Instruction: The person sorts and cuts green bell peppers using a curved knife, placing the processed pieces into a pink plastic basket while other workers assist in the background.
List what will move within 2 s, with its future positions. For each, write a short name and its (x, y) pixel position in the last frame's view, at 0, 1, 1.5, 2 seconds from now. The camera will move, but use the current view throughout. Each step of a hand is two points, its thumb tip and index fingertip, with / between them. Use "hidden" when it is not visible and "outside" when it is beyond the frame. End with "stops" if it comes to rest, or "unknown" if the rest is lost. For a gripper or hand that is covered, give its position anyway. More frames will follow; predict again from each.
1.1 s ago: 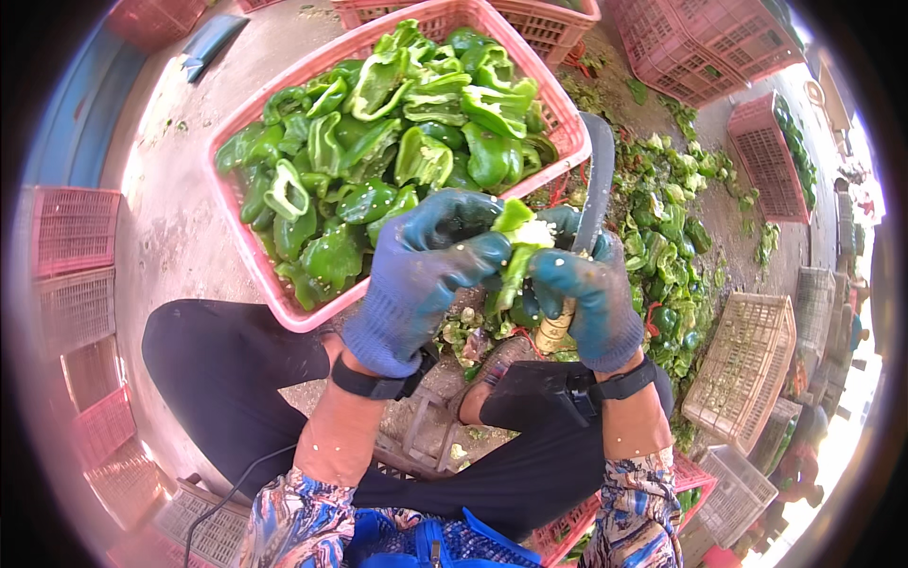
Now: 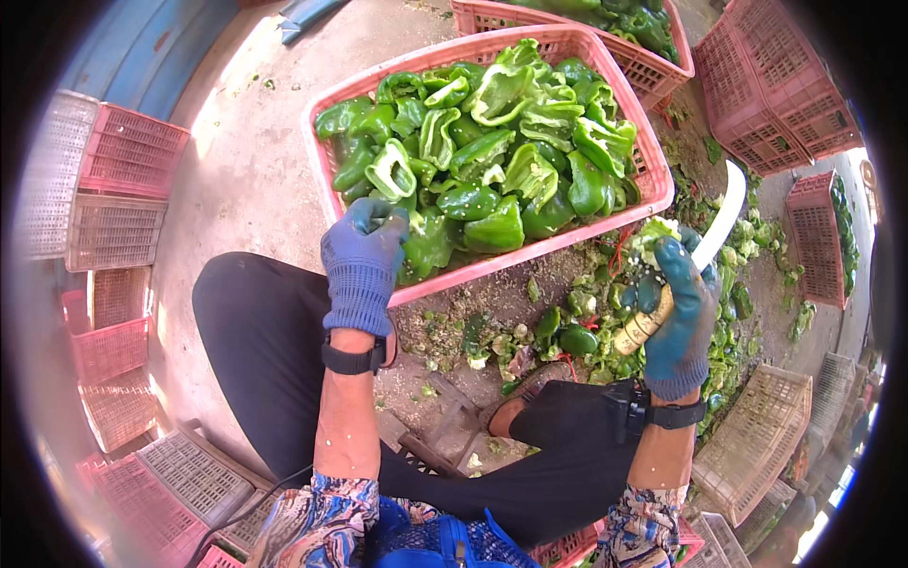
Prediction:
curved knife with wooden handle: (695, 263) (697, 278) (708, 302) (705, 304)
green pepper piece with white seedy core: (653, 239) (654, 254) (665, 280) (655, 292)
left hand: (399, 216)/(391, 206) (365, 177)/(344, 182) (503, 105)/(483, 62) (496, 76)/(491, 57)
right hand: (664, 245)/(663, 233) (664, 262)/(670, 248) (665, 290)/(672, 274) (663, 302)/(669, 283)

